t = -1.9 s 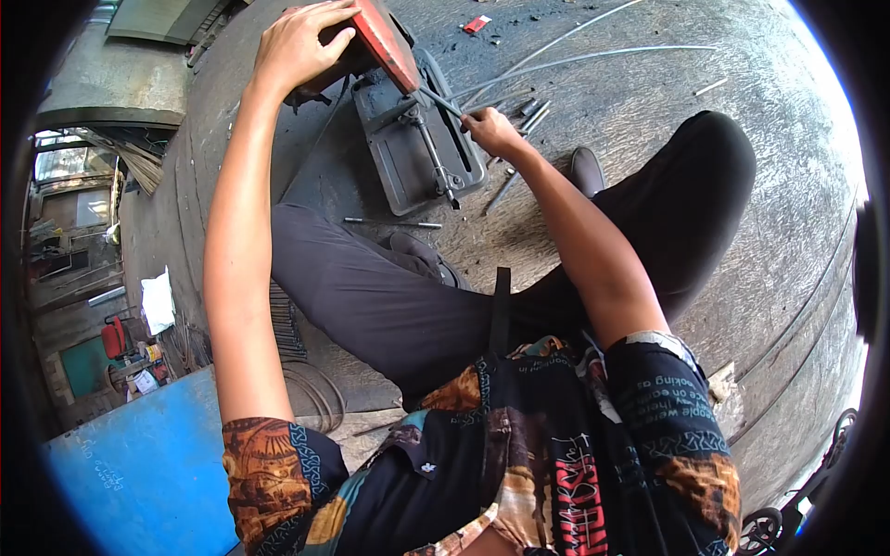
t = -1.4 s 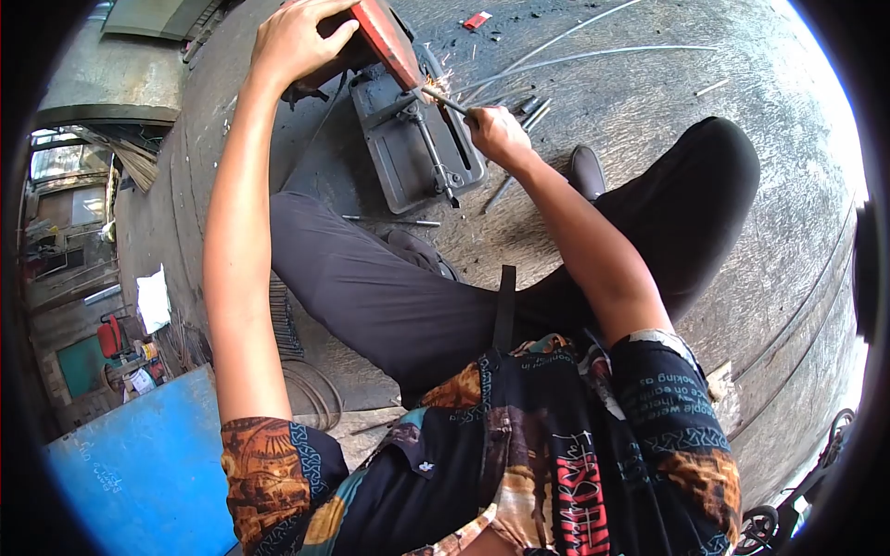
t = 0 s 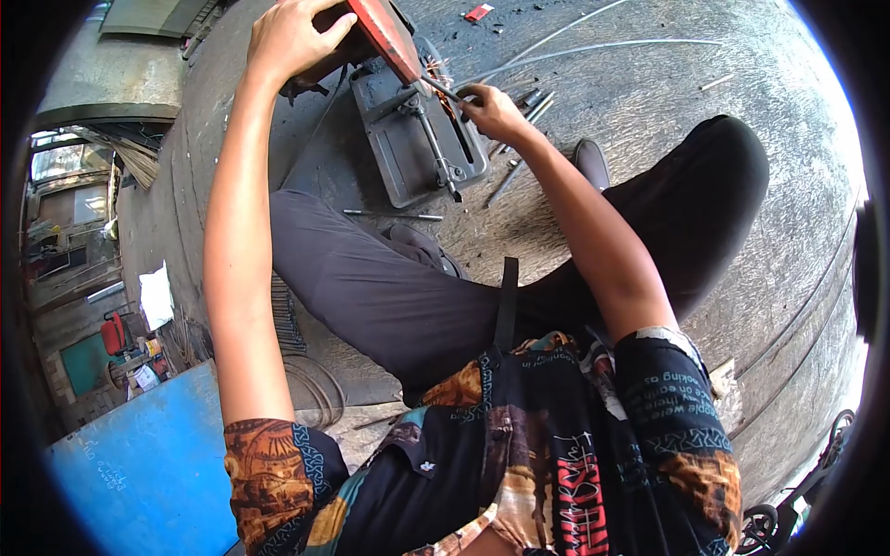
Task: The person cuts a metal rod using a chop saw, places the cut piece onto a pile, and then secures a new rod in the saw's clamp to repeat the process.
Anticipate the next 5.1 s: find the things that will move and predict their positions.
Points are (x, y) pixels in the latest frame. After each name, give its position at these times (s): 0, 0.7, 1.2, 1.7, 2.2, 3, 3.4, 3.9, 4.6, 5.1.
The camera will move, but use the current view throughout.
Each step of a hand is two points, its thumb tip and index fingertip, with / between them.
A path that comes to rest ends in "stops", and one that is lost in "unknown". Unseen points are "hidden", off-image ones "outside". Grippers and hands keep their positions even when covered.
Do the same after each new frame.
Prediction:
short cut metal rod: (466, 104) (471, 107) (478, 121) (476, 119) (474, 116) (504, 66) (487, 56) (485, 56) outside outside
red chop saw: (396, 83) (399, 82) (398, 83) (401, 83) (400, 84) (401, 86) (400, 88) (399, 86) (366, 77) (366, 77)
left hand: (349, 16)/outside (352, 16)/outside (350, 16)/outside (351, 16)/outside (353, 17)/outside (353, 12)/outside (352, 10)/outside (353, 8)/outside outside outside
right hand: (457, 106)/(459, 102) (463, 106)/(459, 101) (464, 114)/(455, 106) (461, 112)/(457, 107) (462, 112)/(457, 101) (484, 69)/(472, 62) (472, 64)/(457, 61) (473, 65)/(457, 61) outside outside

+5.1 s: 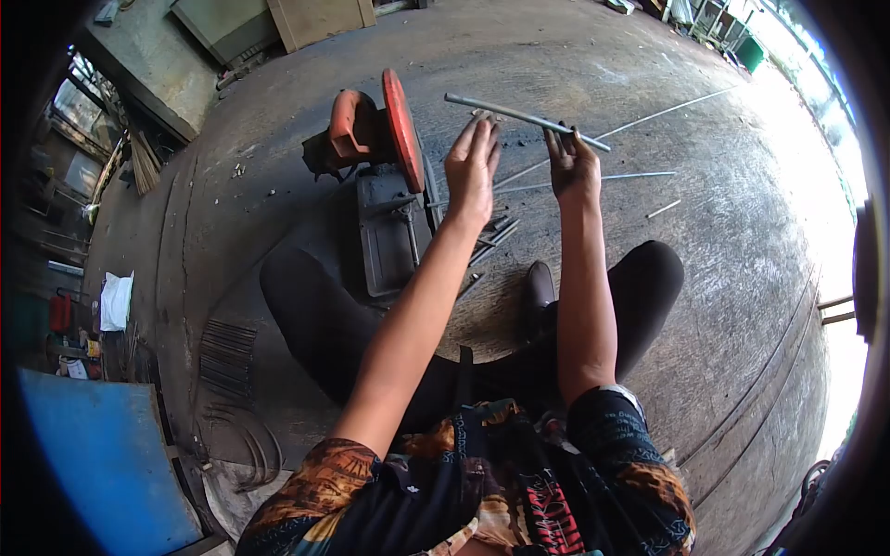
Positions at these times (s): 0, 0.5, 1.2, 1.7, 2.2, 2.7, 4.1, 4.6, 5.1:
short cut metal rod: (528, 118) (499, 114) (348, 115) (209, 197) (199, 234) (161, 271) (227, 338) stops
left hand: (481, 126)/(486, 118) (442, 113)/(455, 110) (254, 155)/(273, 133) (178, 200)/(186, 192) (178, 234)/(185, 229) (144, 296)/(136, 286) (223, 356)/(215, 355) unknown
right hand: (577, 133)/(571, 129) (555, 116)/(550, 108) (386, 105)/(375, 99) (264, 204)/(265, 202) (235, 244)/(230, 233) (161, 276)/(162, 268) (230, 339)/(232, 333) stops

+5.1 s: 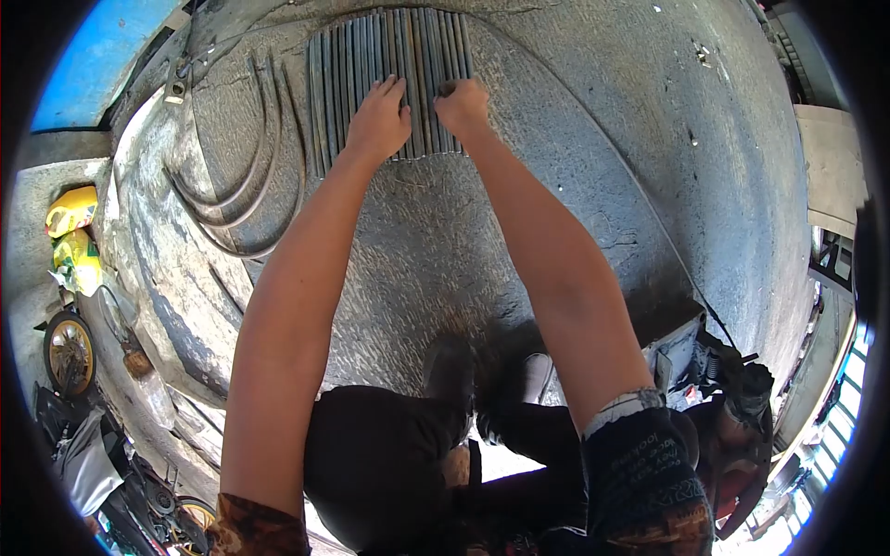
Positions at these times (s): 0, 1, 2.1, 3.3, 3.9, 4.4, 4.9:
red chop saw: (709, 389) (709, 389) (709, 389) (695, 399) (684, 396) stops
saw vise screw with crank handle: (578, 455) (578, 455) (578, 455) (578, 455) (578, 455) (577, 453) (567, 431)
right hand: (442, 100)/(449, 87) (487, 101)/(493, 82) unknown

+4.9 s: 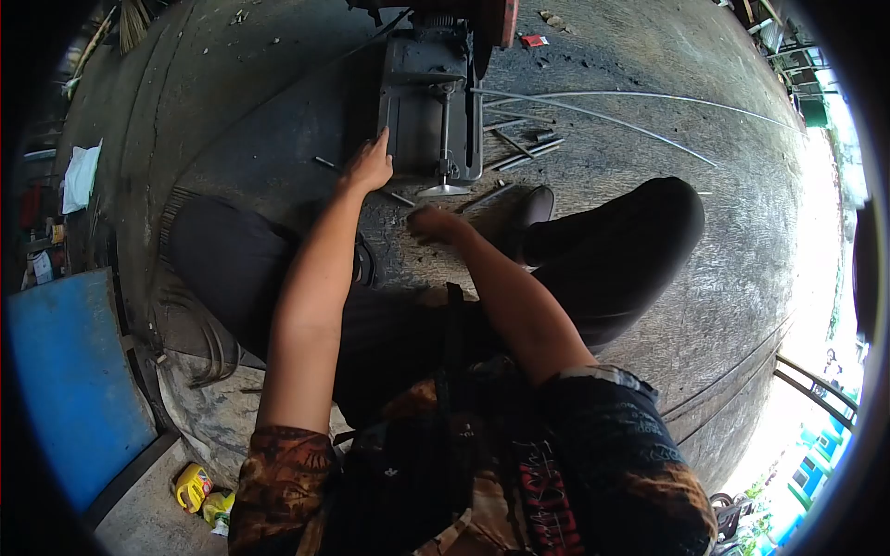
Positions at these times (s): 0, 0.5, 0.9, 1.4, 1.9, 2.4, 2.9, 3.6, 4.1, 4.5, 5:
long thin metal rod: (601, 117) (601, 117) (601, 117) (601, 117) (601, 117) (601, 117) (597, 114) (590, 110) (587, 112) (578, 109) (561, 109)
left hand: (389, 157)/(382, 127) (389, 158)/(382, 129) (388, 161)/(382, 133) (399, 161)/(395, 132) (407, 159)/(406, 131) (462, 132)/(462, 104) (499, 119)/(500, 93) (500, 120)/(501, 94) (496, 123)/(496, 98) (489, 128)/(491, 103) (480, 126)/(481, 102)
right hand: (414, 219)/(413, 215) (459, 182)/(467, 193) (470, 174)/(475, 176) (440, 181)/(443, 182) (457, 160)/(449, 158) (516, 112)/(518, 108) (543, 103)/(538, 107) (538, 92)/(536, 96) (532, 92)/(527, 98) (523, 95)/(520, 97) (539, 99)/(535, 103)

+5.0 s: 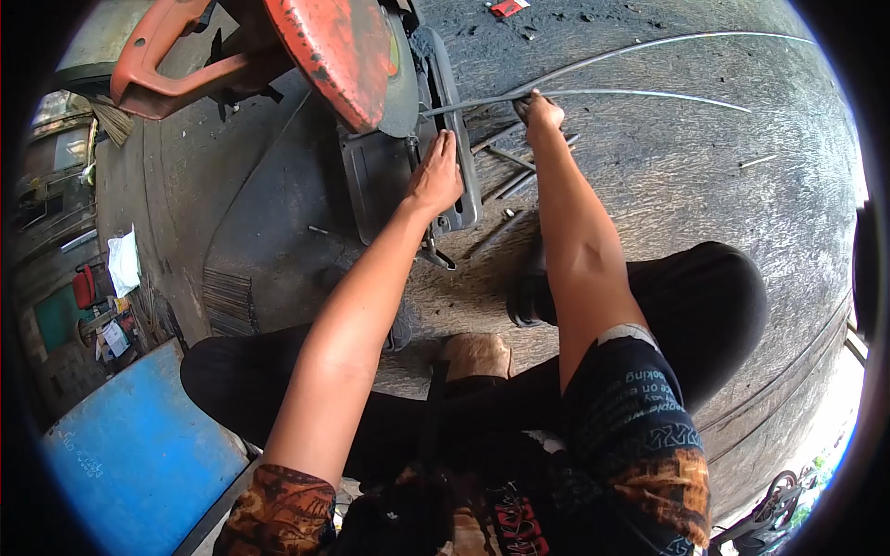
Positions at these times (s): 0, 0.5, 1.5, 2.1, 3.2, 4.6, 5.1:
long thin metal rod: (567, 92) (541, 94) (526, 89) stops
short dark metal rod: (325, 232) (325, 232) (325, 232) (325, 232) (325, 232) (307, 252) (336, 231)
saw vise screw with crank handle: (434, 254) (434, 254) (434, 254) (432, 244) (411, 240) (429, 249) (429, 249)
left hand: (454, 165)/(448, 131) (451, 162)/(442, 129) (435, 179)/(426, 141) (394, 245)/(380, 213) (361, 244)/(367, 233) (321, 252)/(323, 246) (325, 242)/(330, 230)
right hand: (534, 89)/(531, 94) (506, 88)/(504, 95) (490, 118)/(500, 126) (426, 239)/(437, 237) (385, 240)/(384, 225) (352, 260)/(340, 242) (357, 233)/(352, 222)

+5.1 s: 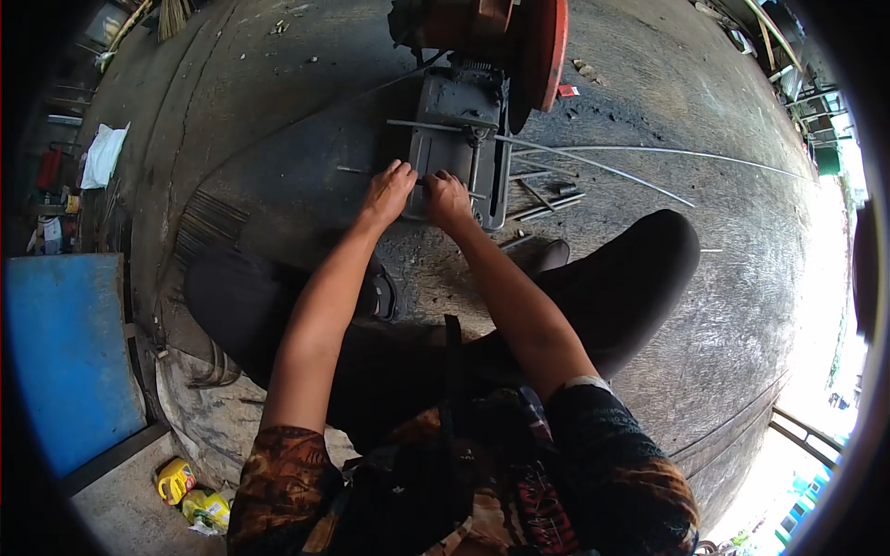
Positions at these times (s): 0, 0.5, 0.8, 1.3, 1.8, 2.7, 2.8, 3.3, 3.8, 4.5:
short dark metal rod: (414, 181) (432, 160) (441, 145) (452, 125) (450, 123) (439, 123) stops
left hand: (401, 185)/(411, 178) (412, 160)/(414, 160) (409, 148)/(412, 135) (420, 169)/(419, 154) (423, 169)/(422, 154) (419, 164)/(415, 146) stops
right hand: (430, 190)/(428, 181) (441, 165)/(440, 161) (444, 151)/(440, 147) (455, 126)/(452, 122) (454, 125)/(452, 122) (423, 123)/(418, 109) (421, 127)/(418, 115) (415, 122)/(417, 115) stops

